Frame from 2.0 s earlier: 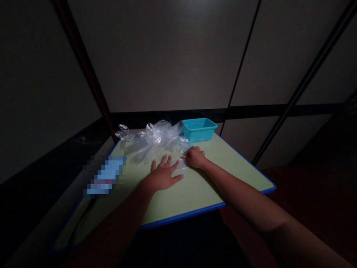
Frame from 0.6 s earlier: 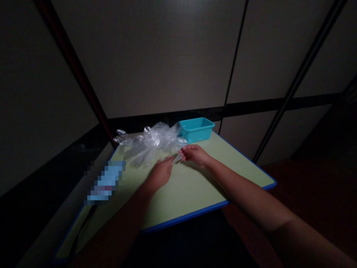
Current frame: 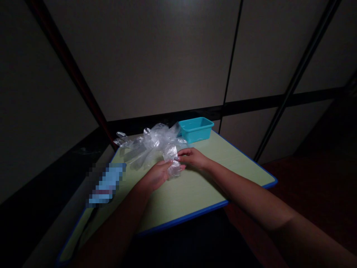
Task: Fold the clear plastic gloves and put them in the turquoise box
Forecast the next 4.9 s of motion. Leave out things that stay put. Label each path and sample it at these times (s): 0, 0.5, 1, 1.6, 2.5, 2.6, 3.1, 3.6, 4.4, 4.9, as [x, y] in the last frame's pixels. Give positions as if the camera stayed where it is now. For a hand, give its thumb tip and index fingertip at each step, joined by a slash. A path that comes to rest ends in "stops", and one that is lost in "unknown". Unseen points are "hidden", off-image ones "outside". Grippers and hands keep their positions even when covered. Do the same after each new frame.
left hand: [174, 161]/[179, 160] [176, 160]/[175, 161] [173, 160]/[171, 159] [170, 161]/[171, 156] [172, 158]/[173, 158] [173, 160]/[173, 159] [175, 160]/[173, 161] [168, 153]/[166, 154] [183, 169]/[178, 150] [180, 164]/[182, 162]
right hand: [177, 160]/[176, 158] [177, 157]/[182, 158] [179, 158]/[179, 153] [181, 157]/[180, 154] [181, 158]/[175, 158] [181, 158]/[174, 159] [178, 157]/[178, 153] [175, 163]/[177, 163] [180, 153]/[182, 156] [182, 150]/[182, 148]

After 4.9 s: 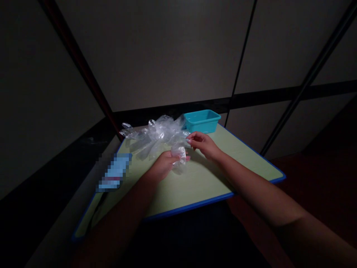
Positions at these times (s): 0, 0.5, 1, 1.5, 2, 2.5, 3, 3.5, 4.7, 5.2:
folded clear plastic glove: [180, 157] [182, 159] [182, 160] [186, 157] [186, 158] [184, 155] [184, 154] [184, 156] [188, 157] [188, 158]
left hand: [185, 155]/[187, 154] [186, 163]/[186, 154] [177, 161]/[177, 152] [193, 169]/[183, 153] [197, 174]/[182, 156] [201, 176]/[188, 156] [196, 172]/[186, 155] [197, 173]/[187, 157] [196, 173]/[190, 157] [191, 162]/[187, 160]
right hand: [188, 142]/[188, 140] [186, 144]/[190, 145] [189, 153]/[187, 146] [191, 154]/[189, 152] [191, 156]/[189, 151] [185, 154]/[185, 148] [184, 153]/[185, 148] [183, 153]/[183, 149] [191, 159]/[187, 157] [190, 163]/[188, 159]

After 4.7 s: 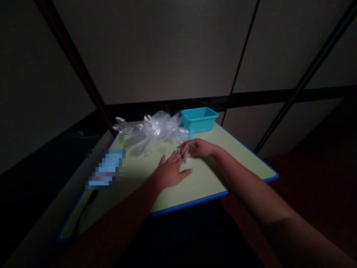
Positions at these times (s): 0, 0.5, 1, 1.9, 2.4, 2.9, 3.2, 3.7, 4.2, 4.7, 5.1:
folded clear plastic glove: [185, 154] [184, 156] [183, 157] [177, 159] [176, 158] [176, 159] [176, 159] [177, 160] [179, 160] [183, 160] [183, 158]
left hand: [192, 171]/[186, 154] [187, 160]/[183, 157] [182, 156]/[181, 161] [175, 153]/[173, 157] [175, 152]/[173, 155] [169, 150]/[170, 151] [170, 153]/[172, 154] [176, 162]/[180, 161] [178, 166]/[179, 157] [183, 168]/[182, 156] [184, 172]/[186, 163]
right hand: [187, 157]/[183, 154] [186, 160]/[184, 156] [184, 165]/[179, 156] [180, 161]/[174, 150] [180, 155]/[175, 148] [182, 157]/[175, 152] [182, 157]/[176, 154] [181, 158]/[176, 156] [181, 156]/[178, 152] [184, 153]/[180, 140] [184, 151]/[182, 134]

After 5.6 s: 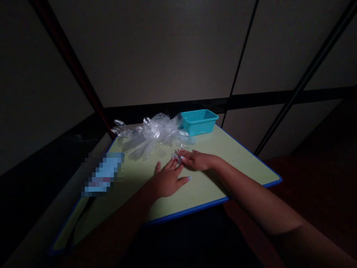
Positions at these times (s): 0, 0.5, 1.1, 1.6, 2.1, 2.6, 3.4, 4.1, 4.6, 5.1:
folded clear plastic glove: [178, 159] [178, 162] [177, 161] [181, 163] [180, 162] [179, 162] [177, 162] [175, 163] [171, 165] [172, 165]
left hand: [189, 177]/[184, 164] [182, 168]/[176, 155] [175, 168]/[175, 159] [185, 168]/[183, 155] [189, 169]/[187, 154] [183, 167]/[180, 154] [181, 173]/[176, 160] [176, 172]/[175, 167] [176, 174]/[175, 172] [175, 175]/[175, 171]
right hand: [181, 160]/[175, 153] [182, 167]/[175, 154] [187, 177]/[178, 164] [190, 179]/[178, 167] [193, 182]/[177, 167] [194, 183]/[178, 167] [191, 184]/[178, 166] [191, 181]/[179, 166] [173, 168]/[164, 158] [173, 171]/[168, 156]

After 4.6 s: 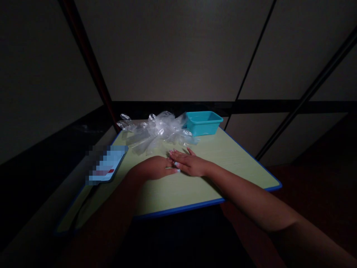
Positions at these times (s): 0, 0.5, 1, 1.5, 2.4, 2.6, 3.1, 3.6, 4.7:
folded clear plastic glove: [173, 162] [175, 162] [175, 161] [178, 163] [176, 159] [178, 159] [181, 162] [183, 163] [178, 158]
left hand: [178, 171]/[177, 170] [177, 172]/[176, 168] [179, 172]/[176, 163] [185, 168]/[176, 153] [186, 184]/[175, 155] [185, 183]/[175, 156] [188, 167]/[184, 153] [192, 171]/[183, 155] [172, 148]/[173, 142]
right hand: [175, 165]/[167, 154] [175, 168]/[171, 153] [175, 169]/[173, 153] [177, 170]/[174, 153] [176, 166]/[174, 152] [179, 164]/[177, 152] [182, 169]/[177, 152] [184, 176]/[178, 153] [184, 154]/[182, 148]

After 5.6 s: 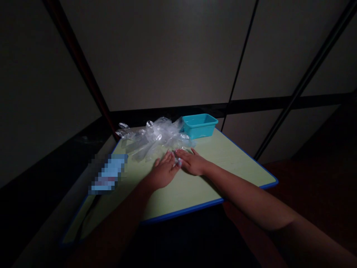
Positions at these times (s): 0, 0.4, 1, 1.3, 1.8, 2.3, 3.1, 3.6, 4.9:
left hand: [179, 161]/[175, 154] [160, 145]/[162, 139] [185, 162]/[180, 152] [178, 156]/[175, 147] [185, 175]/[178, 159] [184, 173]/[176, 156] [186, 177]/[177, 158] [172, 154]/[179, 156] [182, 174]/[184, 164]
right hand: [178, 161]/[174, 152] [170, 169]/[164, 157] [173, 173]/[164, 161] [171, 174]/[165, 155] [176, 174]/[174, 154] [178, 177]/[174, 155] [177, 179]/[173, 159] [184, 155]/[184, 155] unknown

